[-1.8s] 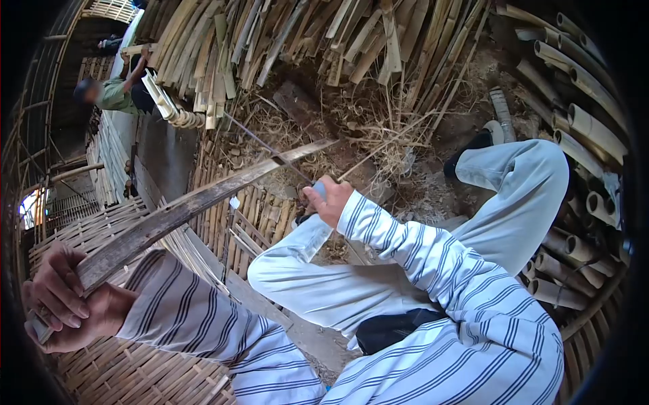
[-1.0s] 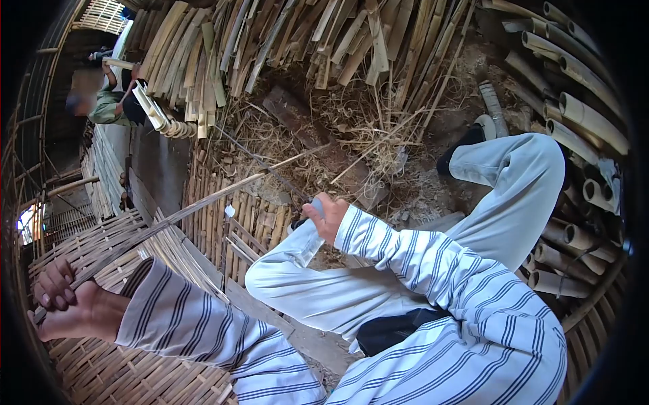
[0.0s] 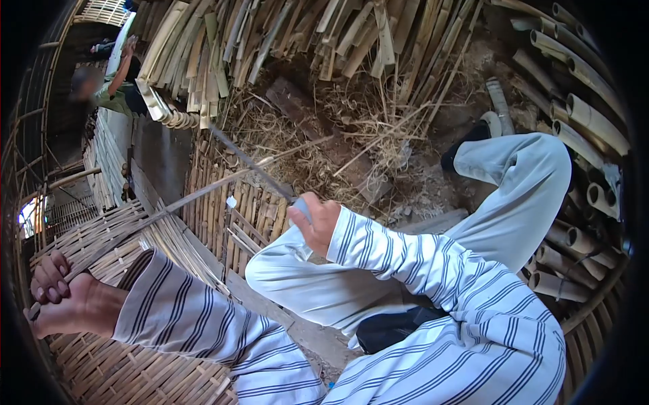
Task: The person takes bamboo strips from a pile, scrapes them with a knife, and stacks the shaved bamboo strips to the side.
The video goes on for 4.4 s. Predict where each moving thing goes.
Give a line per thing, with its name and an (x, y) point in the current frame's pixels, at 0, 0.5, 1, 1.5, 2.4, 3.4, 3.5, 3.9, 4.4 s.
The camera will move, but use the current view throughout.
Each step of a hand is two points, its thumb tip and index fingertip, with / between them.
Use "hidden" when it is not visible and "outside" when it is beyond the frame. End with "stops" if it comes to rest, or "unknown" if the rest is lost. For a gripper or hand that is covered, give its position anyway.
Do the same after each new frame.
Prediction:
long knife with pale blue-grey handle: (262, 174) (272, 162) (287, 161) (297, 160) (308, 157) (306, 160) (306, 160) (249, 173) (288, 158)
long flat brownish bamboo strip: (185, 200) (180, 203) (179, 205) (183, 203) (177, 199) (172, 207) (171, 207) (175, 194) (175, 190)
right hand: (295, 215)/(309, 210) (300, 210)/(312, 203) (310, 206)/(321, 196) (319, 199)/(332, 193) (326, 191)/(335, 193) (320, 194)/(337, 196) (320, 193)/(336, 197) (291, 223)/(301, 217) (318, 208)/(321, 202)

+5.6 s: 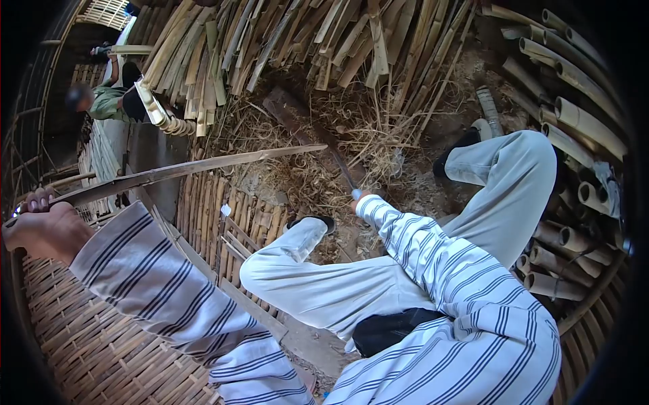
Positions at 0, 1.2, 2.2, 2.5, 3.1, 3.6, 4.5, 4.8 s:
long knife with pale blue-grey handle: (343, 168) (343, 167) (348, 163) (349, 161) (296, 167) (303, 163) (322, 166) (322, 172)
long flat brownish bamboo strip: (177, 170) (199, 167) (215, 188) (224, 192) (211, 211) (212, 213) (220, 204) (222, 201)
left hand: (15, 218)/(29, 211) (26, 224)/(41, 207) (63, 262)/(71, 252) (58, 276)/(71, 283) (73, 319)/(82, 320) (65, 336)/(80, 326) (59, 311)/(73, 300) (68, 295)/(79, 302)
right hand: (353, 208)/(361, 198) (341, 183)/(352, 188) unknown

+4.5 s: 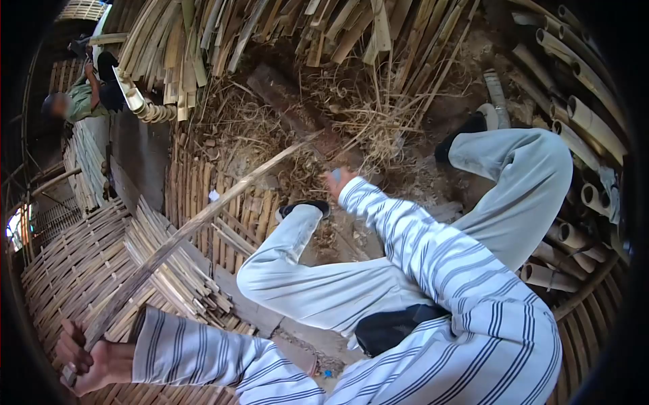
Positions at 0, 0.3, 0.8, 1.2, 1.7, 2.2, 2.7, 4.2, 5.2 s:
long knife with pale blue-grey handle: (316, 154) (317, 160) (321, 151) (330, 159) (287, 166) (285, 161) (327, 155) (398, 127) (439, 137)
long flat brownish bamboo strip: (206, 215) (208, 214) (186, 213) (184, 210) (185, 207) (181, 207) (176, 208) (177, 184) (149, 163)
left hand: (69, 370)/(77, 354) (72, 356)/(83, 358) (57, 353)/(69, 353) unknown
right hand: (324, 174)/(339, 169) (325, 178)/(339, 175) (341, 181)/(356, 178) (340, 184)/(355, 179) (325, 197)/(337, 191) (319, 198)/(329, 192) (337, 180)/(349, 180) (411, 147)/(421, 167) (439, 145)/(450, 166)

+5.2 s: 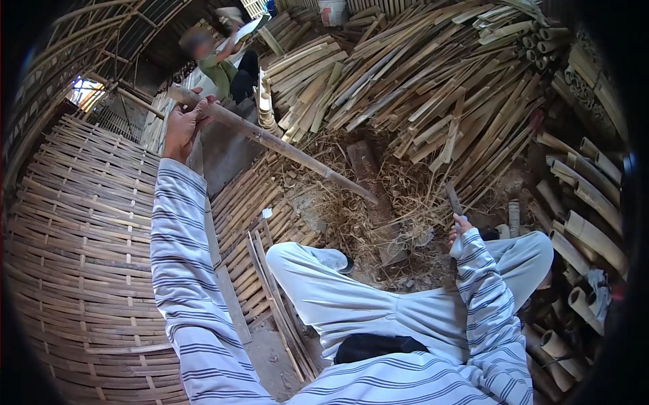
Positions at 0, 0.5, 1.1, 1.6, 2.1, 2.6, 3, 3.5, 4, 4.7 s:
long knife with pale blue-grey handle: (455, 206) (455, 206) (449, 214) (438, 222) (437, 222) (492, 153) (529, 111) (522, 161) (534, 165) (533, 147)
long flat brownish bamboo strip: (269, 140) (273, 150) (215, 206) (177, 248) (177, 248) hidden hidden hidden hidden hidden
pale tan bamboo strip: hidden hidden hidden hidden hidden hidden hidden (457, 93) (440, 96) (462, 98)
left hand: (203, 101)/(201, 91) (194, 108)/(195, 104) (185, 297)/(182, 301) (275, 349)/(274, 356) (294, 349)/(296, 356) (297, 342)/(300, 348) (237, 284)/(245, 284) (392, 148)/(393, 149) (419, 117)/(410, 121) (440, 128)/(433, 130)
right hand: (454, 212)/(457, 227) (455, 214)/(455, 229) (456, 216)/(454, 229) (444, 221)/(444, 234) (446, 222)/(445, 235) (484, 174)/(489, 185) (511, 123)/(512, 130) (524, 153)/(528, 163) (536, 159)/(538, 165) (533, 145)/(534, 151)

